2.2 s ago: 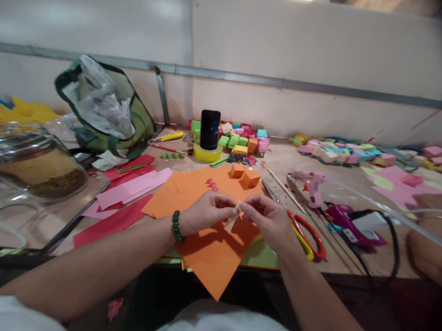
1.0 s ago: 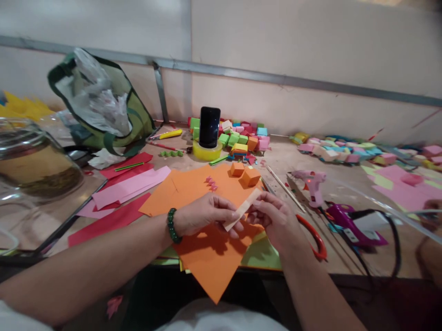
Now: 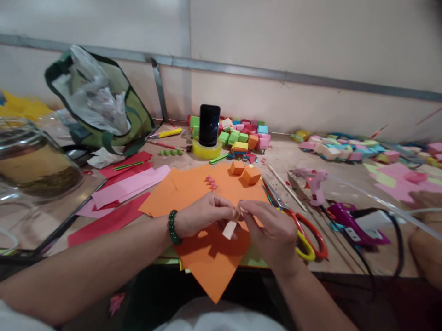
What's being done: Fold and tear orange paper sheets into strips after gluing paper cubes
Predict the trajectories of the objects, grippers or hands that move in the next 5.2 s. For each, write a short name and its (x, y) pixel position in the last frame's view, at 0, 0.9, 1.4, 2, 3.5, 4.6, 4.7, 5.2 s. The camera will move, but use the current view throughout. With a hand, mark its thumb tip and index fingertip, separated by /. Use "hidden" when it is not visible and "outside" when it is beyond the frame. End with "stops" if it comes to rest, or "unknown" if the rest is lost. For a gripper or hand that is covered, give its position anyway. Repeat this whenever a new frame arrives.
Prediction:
pale peach paper strip: (232, 224) (236, 222) (230, 207) (234, 218) (243, 212) (243, 214) (242, 215) (235, 205)
left hand: (241, 216)/(239, 225) (245, 215)/(238, 231) (240, 196)/(235, 209) (245, 212)/(242, 226) (246, 216)/(243, 222) (245, 216)/(237, 226) (242, 217)/(233, 226) (239, 197)/(233, 203)
right hand: (247, 209)/(238, 205) (243, 208)/(243, 214) (238, 217)/(228, 214) (243, 208)/(243, 211) (249, 209)/(250, 206) (247, 210)/(247, 218) (245, 210)/(246, 217) (240, 212)/(241, 221)

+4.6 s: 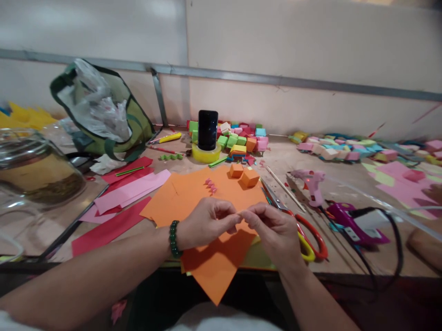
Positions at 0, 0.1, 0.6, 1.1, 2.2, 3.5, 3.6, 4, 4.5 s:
pale peach paper strip: (241, 216) (240, 217) (233, 207) (237, 207) (233, 203) (237, 206) stops
left hand: (243, 218)/(236, 228) (241, 219)/(232, 229) (237, 200)/(231, 206) (241, 206)/(235, 214) (239, 202)/(231, 213) (243, 213)/(239, 221) stops
right hand: (245, 212)/(245, 220) (243, 212)/(244, 219) (238, 214)/(240, 223) (236, 213)/(238, 221) (236, 219)/(233, 212) (245, 211)/(238, 205) (245, 211)/(238, 206) (246, 212)/(238, 207) (244, 211)/(242, 203)

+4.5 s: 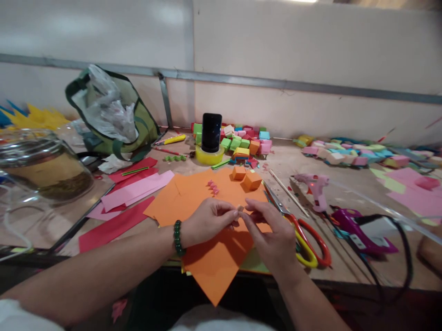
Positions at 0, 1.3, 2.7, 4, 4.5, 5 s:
pale peach paper strip: (240, 211) (237, 208) (246, 217) (242, 210) (240, 206) (248, 211)
left hand: (243, 212)/(241, 224) (240, 208)/(238, 222) (248, 232)/(245, 221) (246, 221)/(245, 226) (242, 215)/(240, 223) (244, 220)/(244, 226)
right hand: (246, 213)/(243, 206) (244, 221)/(231, 213) (251, 208)/(253, 217) (244, 214)/(241, 213) (244, 222)/(231, 214) (241, 216)/(244, 210)

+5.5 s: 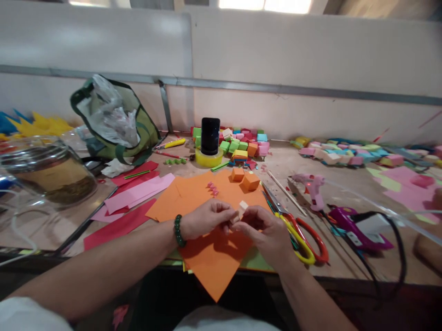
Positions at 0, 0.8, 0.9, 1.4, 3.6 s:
pale peach paper strip: (240, 211) (236, 210) (235, 212) (230, 217) (232, 217)
left hand: (244, 212)/(234, 228) (237, 213)/(239, 209) (237, 215)/(239, 211) (225, 235)/(223, 217) (211, 189)/(215, 191)
right hand: (234, 222)/(240, 220) (244, 218)/(243, 207) (243, 218)/(241, 210) (238, 223)/(234, 219) (334, 234)/(326, 228)

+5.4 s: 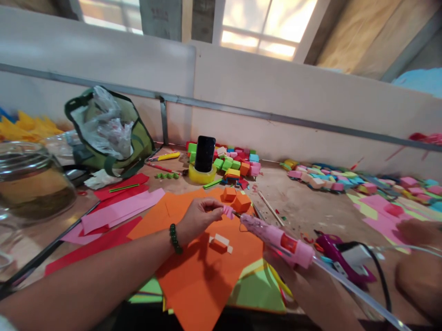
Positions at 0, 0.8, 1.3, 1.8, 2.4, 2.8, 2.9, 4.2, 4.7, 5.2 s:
pink accordion-folded paper strip: (227, 211) (227, 214) (228, 214) (228, 214) (228, 214) (227, 208) (225, 203) (195, 180) (200, 170) (220, 196)
light pink hot glue gun: (280, 242) (274, 241) (271, 241) (270, 241) (277, 238) (323, 202) (315, 197) (290, 208) stops
larger orange paper cube: (242, 203) (242, 203) (242, 203) (242, 203) (242, 203) (242, 203) (242, 203) (240, 202) (206, 213) (212, 216)
left hand: (228, 211)/(227, 213) (231, 213)/(228, 217) (231, 213)/(228, 217) (230, 212)/(229, 216) (229, 214)/(229, 218) (225, 207)/(225, 210) (223, 204)/(223, 206) (203, 182)/(200, 182) (198, 174)/(199, 165) (215, 197)/(222, 194)

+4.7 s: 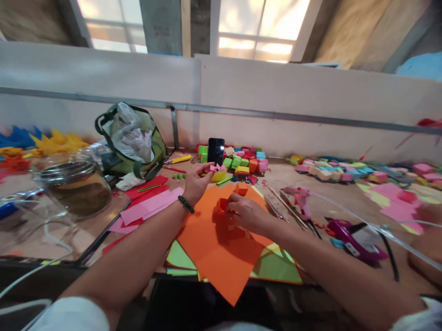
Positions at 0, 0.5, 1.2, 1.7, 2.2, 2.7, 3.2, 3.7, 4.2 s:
pink accordion-folded paper strip: (215, 167) (238, 186) (227, 166) (206, 173) (204, 164) (224, 190) (220, 194) (217, 189) (215, 190)
larger orange paper cube: (224, 205) (229, 208) (229, 208) (228, 209) (221, 215) stops
left hand: (215, 170)/(215, 163) (233, 188)/(239, 185) (223, 170)/(221, 169) (207, 174)/(205, 174) (199, 169)/(199, 170) (221, 189)/(222, 189) (220, 193)/(219, 194) (215, 190)/(214, 188) (213, 191)/(213, 189)
right hand: (228, 213)/(226, 217) (246, 195)/(250, 166) (272, 221)/(269, 208) (232, 211)/(232, 203) (227, 200)/(225, 191) (308, 225)/(303, 229) (308, 230)/(300, 230) (305, 243)/(297, 237) (312, 222)/(308, 229)

